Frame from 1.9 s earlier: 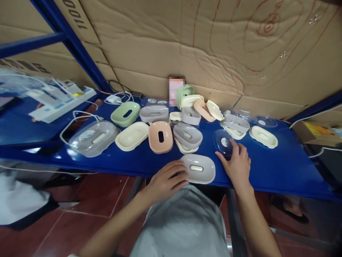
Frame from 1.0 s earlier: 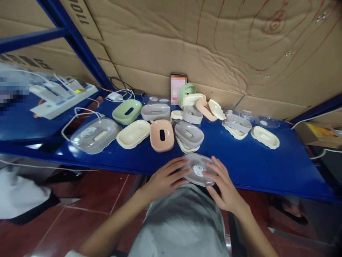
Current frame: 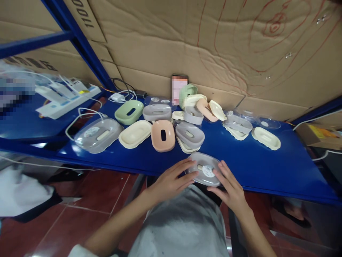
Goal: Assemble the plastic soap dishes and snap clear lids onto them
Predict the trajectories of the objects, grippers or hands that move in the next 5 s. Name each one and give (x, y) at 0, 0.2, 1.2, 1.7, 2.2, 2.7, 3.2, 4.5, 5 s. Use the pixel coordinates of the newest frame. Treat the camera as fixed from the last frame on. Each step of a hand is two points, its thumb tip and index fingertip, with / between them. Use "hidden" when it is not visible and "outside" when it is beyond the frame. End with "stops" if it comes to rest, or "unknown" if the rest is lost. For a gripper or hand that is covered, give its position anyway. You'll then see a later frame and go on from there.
gray soap dish with cream base: (204, 169) (205, 170) (251, 151) stops
clear lid with sticker: (205, 168) (207, 169) (253, 148) stops
peach slotted soap dish: (163, 136) (163, 136) (164, 142) (163, 157) (178, 162) (170, 142) (167, 143) stops
gray slotted soap dish: (190, 133) (190, 133) (190, 133) (189, 133) (207, 139) (208, 146) (201, 161) (200, 166) (200, 172)
cream soap dish base: (189, 148) (189, 148) (189, 148) (185, 147) (200, 150) (202, 157) hidden hidden hidden
gray slotted soap dish: (193, 114) (193, 114) (193, 114) (193, 114) (193, 114) (193, 114) (193, 114) (211, 152) (202, 160)
left hand: (192, 180)/(199, 174) (193, 180)/(200, 174) (161, 160)/(164, 155) (165, 173)/(160, 168) (162, 173)/(166, 167) (168, 156)/(172, 150) (192, 176)/(197, 167) (190, 174)/(194, 166) (190, 173)/(193, 169)
right hand: (211, 186)/(214, 172) (212, 185)/(215, 171) (221, 165)/(222, 151) (193, 158)/(191, 145) (216, 151)/(214, 144) (209, 163)/(210, 154) (210, 179)/(207, 173) (213, 169)/(213, 160) (206, 181)/(202, 170)

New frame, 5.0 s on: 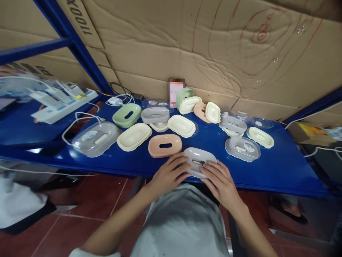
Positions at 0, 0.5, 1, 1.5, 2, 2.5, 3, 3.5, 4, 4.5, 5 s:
gray slotted soap dish: (198, 171) (197, 169) (200, 161) (202, 159) (201, 163) (209, 160) (208, 162) (202, 161) (201, 161) (201, 164) (203, 164)
cream soap dish base: hidden hidden (196, 167) (204, 172) (204, 173) (204, 175) (203, 175) (203, 175) hidden hidden hidden
gray slotted soap dish: (199, 160) (200, 157) (202, 152) (211, 144) (208, 137) (212, 138) stops
clear lid with sticker: hidden hidden hidden hidden hidden hidden hidden hidden (203, 124) (200, 156) (203, 159)
left hand: (189, 173)/(192, 169) (188, 170)/(190, 154) (188, 168)/(194, 157) (189, 169)/(195, 161) (187, 172)/(193, 169) (195, 169)/(202, 167) (194, 171)/(202, 169) (191, 171)/(197, 169) (191, 172)/(197, 168) (191, 171)/(196, 158) (191, 171)/(196, 164)
right hand: (204, 180)/(200, 169) (206, 172)/(204, 166) (212, 160)/(211, 155) (217, 150)/(216, 147) (216, 157)/(207, 149) (211, 183)/(213, 167) (210, 183)/(209, 169) (201, 141)/(199, 126) (206, 133)/(206, 119) (210, 174)/(210, 160) (209, 178)/(211, 164)

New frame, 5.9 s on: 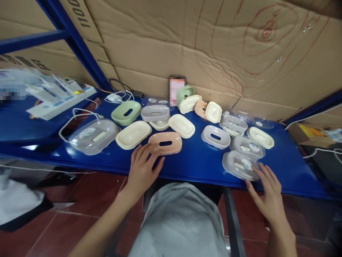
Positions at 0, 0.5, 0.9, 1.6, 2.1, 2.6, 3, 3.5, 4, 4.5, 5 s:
peach slotted soap dish: (166, 143) (184, 155) (166, 148) (193, 147) (191, 150) (190, 155) stops
gray slotted soap dish: (241, 166) (242, 157) stops
cream soap dish base: (182, 126) (182, 126) (185, 132) (193, 160) (193, 162) (192, 167) (192, 167) (193, 170) hidden hidden hidden
clear lid with sticker: (243, 164) (243, 155) stops
clear lid with sticker: hidden hidden hidden hidden hidden (232, 117) (228, 116) (233, 130) (190, 155) stops
left hand: (162, 157)/(165, 150) (177, 165)/(181, 163) (162, 160)/(162, 158) (184, 158)/(188, 154) (183, 160)/(186, 156) (181, 166)/(185, 163) (181, 166)/(186, 163) (182, 169)/(186, 165) (182, 169)/(184, 150) (180, 168)/(183, 152) (178, 165)/(180, 150)
right hand: (247, 180)/(251, 167) (213, 160)/(207, 148) (189, 144)/(188, 139) (200, 164)/(197, 153) (197, 167)/(195, 155) (218, 144)/(215, 134) (220, 121)/(225, 114) (240, 124)/(242, 122) (199, 171)/(199, 153) (198, 173)/(194, 159) (199, 171)/(194, 157)

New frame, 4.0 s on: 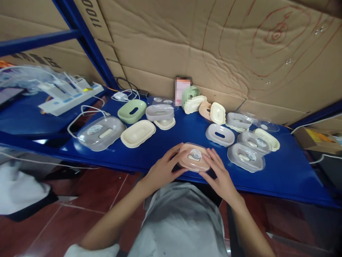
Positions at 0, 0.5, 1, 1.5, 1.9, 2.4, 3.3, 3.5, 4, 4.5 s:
peach slotted soap dish: (193, 158) (193, 159) (194, 157) (201, 144) (183, 133) stops
gray slotted soap dish: (220, 135) (220, 135) (220, 135) (220, 135) (222, 134) (207, 150) (192, 160) (192, 160) (194, 160) (195, 160)
clear lid with sticker: (194, 156) (194, 156) (195, 154) (202, 142) (183, 130) stops
cream soap dish base: (138, 133) (138, 133) (138, 133) (159, 147) (191, 160) (190, 161) hidden hidden hidden hidden
clear lid with sticker: hidden hidden hidden (165, 103) (165, 103) (165, 103) (165, 103) (164, 105) (193, 143) (197, 156)
left hand: (186, 169)/(188, 151) (184, 168)/(187, 153) (182, 165)/(184, 150) (157, 160)/(158, 157) (182, 173)/(191, 170) (181, 170)/(187, 159) (160, 132)/(165, 121) (164, 113)/(164, 100) (179, 157)/(184, 143) (189, 171)/(194, 158)
right hand: (202, 172)/(203, 154) (201, 174)/(198, 159) (202, 172)/(198, 158) (204, 163)/(200, 147) (212, 143)/(213, 131) (209, 161)/(203, 151) (196, 176)/(192, 164) (198, 173)/(195, 161) (203, 174)/(217, 160) (202, 174)/(204, 158)

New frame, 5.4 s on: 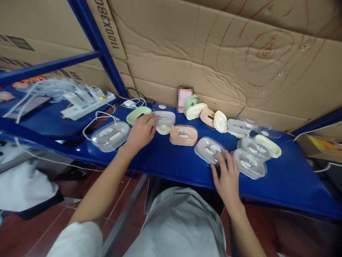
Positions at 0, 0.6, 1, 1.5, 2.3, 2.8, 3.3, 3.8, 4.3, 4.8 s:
peach slotted soap dish: (184, 135) (184, 135) (191, 127) stops
gray slotted soap dish: (211, 151) (219, 144) stops
clear lid with sticker: (184, 132) (184, 132) (191, 124) stops
clear lid with sticker: (212, 149) (220, 141) stops
gray slotted soap dish: (165, 119) (162, 122) (163, 130) (193, 153) (206, 152) (199, 156) (191, 162) (189, 160) (190, 158) (194, 163)
cream soap dish base: (164, 129) (166, 135) (168, 143) (192, 172) (182, 163) (193, 171) hidden hidden hidden hidden
clear lid with sticker: (162, 108) (162, 108) (162, 108) (162, 108) (162, 108) (162, 108) (162, 108) (162, 108) (169, 124) (194, 157)
left hand: (157, 128)/(161, 120) (162, 139)/(163, 137) (162, 149)/(164, 148) (188, 178)/(191, 172) (175, 173)/(180, 163) (186, 176)/(187, 175) (182, 172)/(186, 167) (171, 127)/(175, 118) (171, 131)/(172, 122) (192, 167)/(198, 154)
right hand: (213, 167)/(217, 152) (195, 174)/(185, 163) (188, 153)/(188, 140) (200, 167)/(195, 159) (207, 163)/(205, 157) (205, 167)/(201, 161) (196, 179)/(190, 170) (198, 175)/(190, 164) (197, 175)/(191, 164) (200, 173)/(204, 155)

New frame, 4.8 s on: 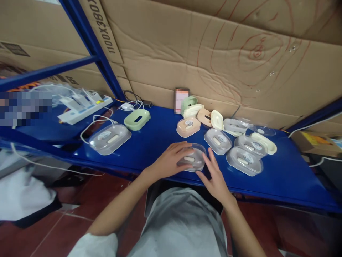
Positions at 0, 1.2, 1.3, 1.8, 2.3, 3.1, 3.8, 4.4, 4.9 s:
gray slotted soap dish: (191, 161) (165, 144) (158, 136) (165, 120) stops
clear lid with sticker: (191, 155) (165, 141) (158, 133) (165, 117) stops
green slotted soap dish: (137, 119) (137, 119) (137, 119) (140, 117) (146, 120) (172, 150) (168, 144) stops
cream soap dish base: (217, 120) (217, 120) (217, 120) (217, 120) (217, 120) (216, 117) (197, 158) (195, 160) (194, 160)
peach slotted soap dish: (205, 117) (205, 117) (205, 117) (205, 117) (205, 117) (205, 117) (205, 117) (206, 116) (211, 111)
left hand: (190, 166)/(195, 153) (163, 152)/(164, 143) (158, 143)/(157, 134) (145, 127)/(142, 117) (146, 128)/(146, 124) (166, 160)/(165, 158) (188, 183)/(194, 175) (190, 183)/(196, 172) (189, 184)/(195, 172)
right hand: (199, 171)/(202, 153) (196, 172)/(196, 155) (196, 172)/(195, 156) (196, 172)/(193, 158) (201, 172)/(197, 162) (211, 124)/(217, 124) (214, 154)/(213, 158) (204, 125)/(204, 126) (218, 109)/(218, 116)

